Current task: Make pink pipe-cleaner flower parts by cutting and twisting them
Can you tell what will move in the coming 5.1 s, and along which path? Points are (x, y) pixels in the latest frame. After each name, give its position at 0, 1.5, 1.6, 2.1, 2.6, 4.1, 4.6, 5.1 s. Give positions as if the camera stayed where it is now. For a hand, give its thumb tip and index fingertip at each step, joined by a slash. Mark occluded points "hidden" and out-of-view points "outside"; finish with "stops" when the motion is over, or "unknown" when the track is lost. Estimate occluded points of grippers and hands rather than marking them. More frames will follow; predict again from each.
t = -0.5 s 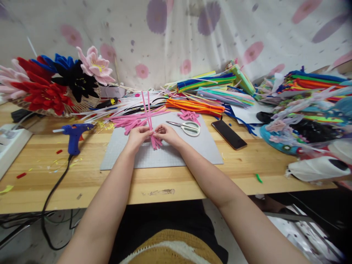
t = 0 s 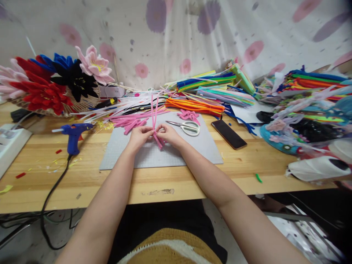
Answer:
left hand: (158, 131)/(155, 130) (163, 133)/(159, 129) (163, 133)/(161, 132) (164, 133)/(163, 135) (161, 129)/(162, 133) (157, 131)/(157, 131) stops
right hand: (153, 134)/(157, 132) (159, 128)/(160, 129) (159, 127)/(160, 129) (158, 123)/(161, 126) (158, 123)/(162, 126) (158, 135)/(158, 128) (153, 136)/(156, 136) (157, 134)/(158, 137)

